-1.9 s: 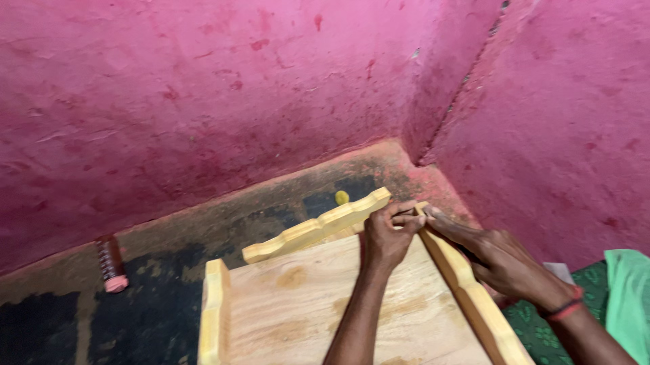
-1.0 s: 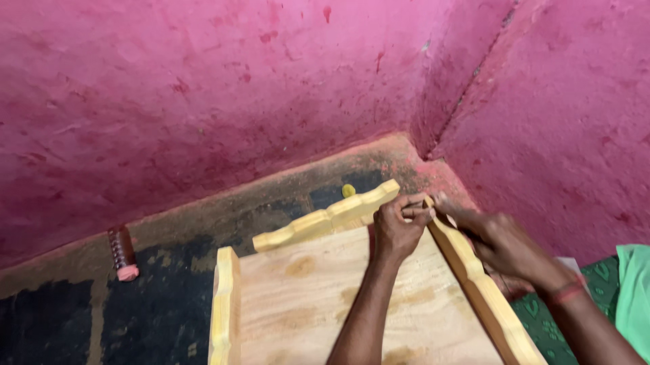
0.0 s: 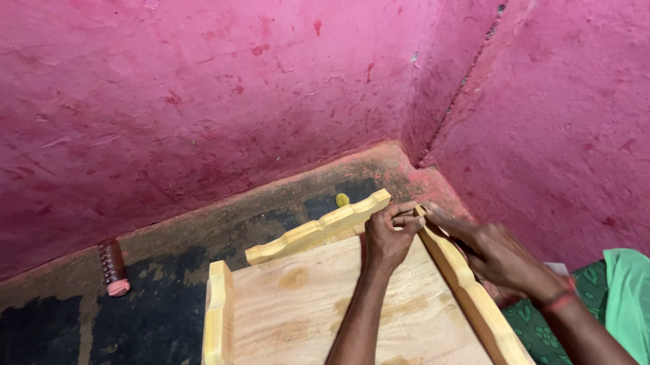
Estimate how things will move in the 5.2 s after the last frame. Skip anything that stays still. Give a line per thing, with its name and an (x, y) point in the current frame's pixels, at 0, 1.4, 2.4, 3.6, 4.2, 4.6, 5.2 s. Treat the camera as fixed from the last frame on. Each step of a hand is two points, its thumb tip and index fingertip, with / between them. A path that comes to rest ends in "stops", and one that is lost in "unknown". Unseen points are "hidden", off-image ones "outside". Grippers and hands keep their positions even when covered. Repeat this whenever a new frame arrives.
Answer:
small flat metal scraper blade: (447, 234) (443, 213) (450, 225) (470, 205) (452, 208) (450, 224) (441, 215)
left hand: (426, 216)/(418, 200) (425, 216)/(415, 199) (421, 216)/(412, 200) (442, 217)/(422, 204) (426, 206)/(417, 208) (430, 217)/(417, 200) (430, 218)/(419, 202)
right hand: (454, 232)/(429, 203) (441, 224)/(426, 199) (448, 231)/(435, 201) (483, 211)/(474, 198) (459, 212)/(454, 201) (446, 222)/(436, 202) (448, 227)/(436, 205)

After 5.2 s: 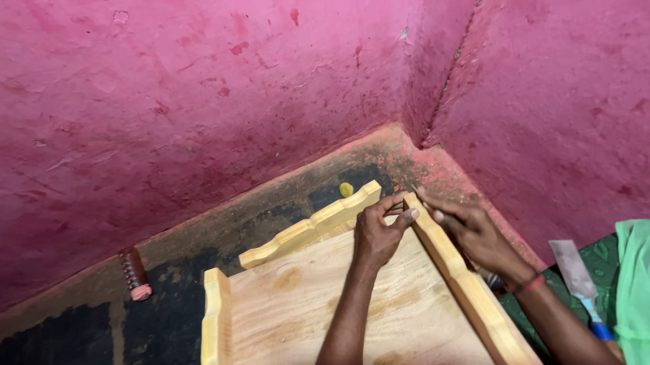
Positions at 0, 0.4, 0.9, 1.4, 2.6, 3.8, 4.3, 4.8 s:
small flat metal scraper blade: (432, 208) (431, 210) (462, 187) (471, 202) (432, 203) (438, 208) (429, 193) (439, 213)
right hand: (440, 220)/(427, 197) (439, 219)/(426, 196) (471, 196)/(464, 180) (475, 204)/(469, 198) (429, 201)/(428, 197) (433, 205)/(431, 202) (437, 200)/(437, 198) (442, 207)/(442, 204)

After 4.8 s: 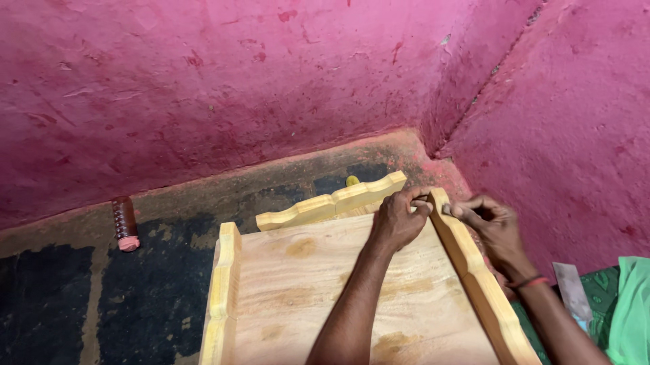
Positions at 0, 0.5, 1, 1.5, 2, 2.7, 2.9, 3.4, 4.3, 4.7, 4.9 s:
small flat metal scraper blade: (455, 210) (458, 208) (445, 182) (448, 193) (450, 196) (462, 215) (454, 194) (461, 204) (466, 208) (456, 199) (462, 206)
left hand: (430, 203)/(431, 189) (431, 204)/(430, 187) (428, 203)/(429, 186) (425, 200)/(433, 185) (429, 202)/(430, 185) (458, 238)/(427, 183) (464, 263)/(425, 182) (465, 266)/(425, 181) (463, 264)/(423, 182) (465, 266)/(429, 186) (464, 260)/(423, 180)
right hand: (460, 204)/(459, 202) (463, 210)/(461, 210) (450, 187)/(451, 185) (454, 195)/(453, 190) (457, 194)/(454, 191) (457, 209)/(455, 206) (462, 196)/(461, 193) (464, 201)/(460, 197) (465, 207)/(459, 209) (469, 205)/(464, 204) (470, 209)/(466, 204)

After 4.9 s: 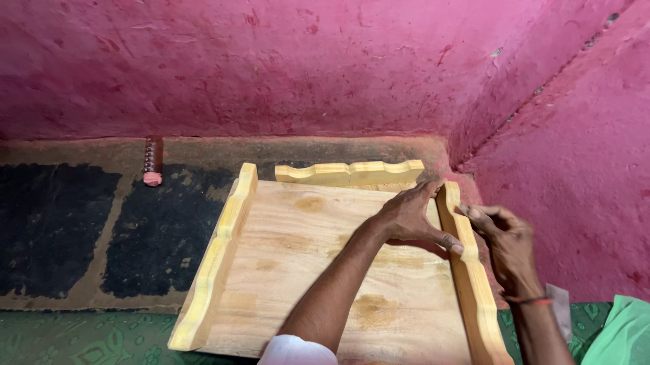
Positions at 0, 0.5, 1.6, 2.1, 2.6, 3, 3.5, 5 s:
small flat metal scraper blade: (467, 210) (473, 223) (588, 206) (523, 211) (540, 207) (522, 200) (465, 228) (466, 218)
left hand: (455, 256)/(436, 177) (453, 259)/(437, 180) (452, 259)/(436, 179) (451, 265)/(438, 180) (454, 267)/(441, 181) (455, 266)/(441, 180) (440, 226)/(442, 174) (432, 212)/(438, 180)
right hand: (474, 213)/(471, 209) (472, 215)/(467, 212) (605, 200)/(581, 203) (557, 198)/(538, 205) (550, 197)/(539, 210) (525, 185)/(510, 207) (445, 243)/(483, 266) (449, 231)/(471, 250)

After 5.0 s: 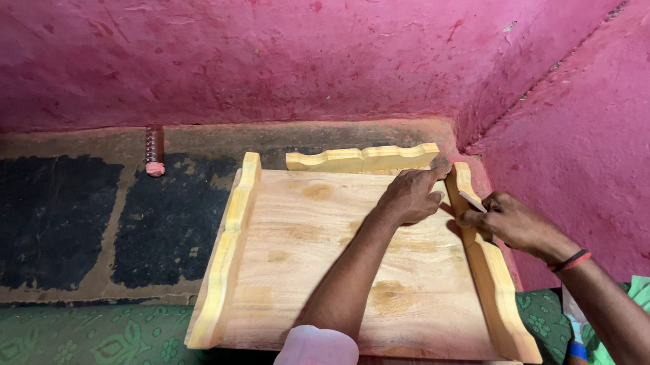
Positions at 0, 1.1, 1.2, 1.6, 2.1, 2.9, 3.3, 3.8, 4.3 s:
small flat metal scraper blade: (474, 203) (521, 201) (515, 198) (483, 195) (480, 199) (478, 192) (472, 189) (470, 210) (483, 224)
left hand: (439, 198)/(445, 165) (463, 200)/(445, 166) (464, 201)/(445, 167) (468, 206)/(445, 163) (467, 210)/(447, 161) (462, 235)/(446, 160) (459, 240)/(443, 159) stops
right hand: (458, 217)/(481, 235) (528, 203)/(516, 216) (519, 199)/(508, 208) (483, 197)/(476, 183) (483, 200)/(474, 195) (475, 197)/(474, 199) (474, 195)/(471, 196) (474, 207)/(471, 210) (484, 221)/(480, 221)

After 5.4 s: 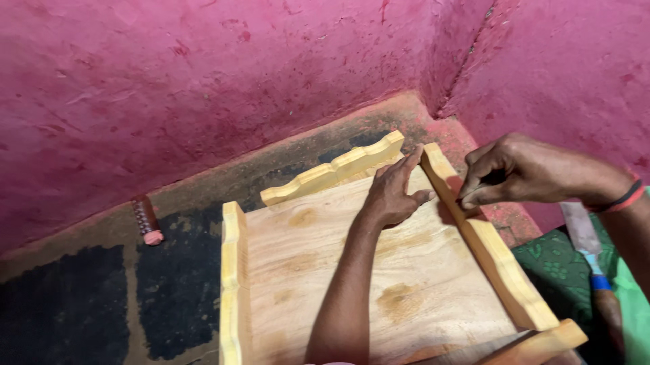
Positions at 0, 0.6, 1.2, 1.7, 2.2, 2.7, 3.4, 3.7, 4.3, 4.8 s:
small flat metal scraper blade: (468, 198) (464, 197) (464, 195) (465, 196) (464, 199) (458, 199) (454, 206) (453, 207) (462, 198) (462, 201)
right hand: (463, 211)/(459, 206) (457, 218)/(446, 214) (461, 215)/(456, 210) (454, 217)/(450, 210) (455, 215)/(449, 205) (455, 213)/(451, 206) (451, 215)/(447, 208) (450, 218)/(448, 210) (453, 216)/(452, 205) (455, 215)/(455, 206)

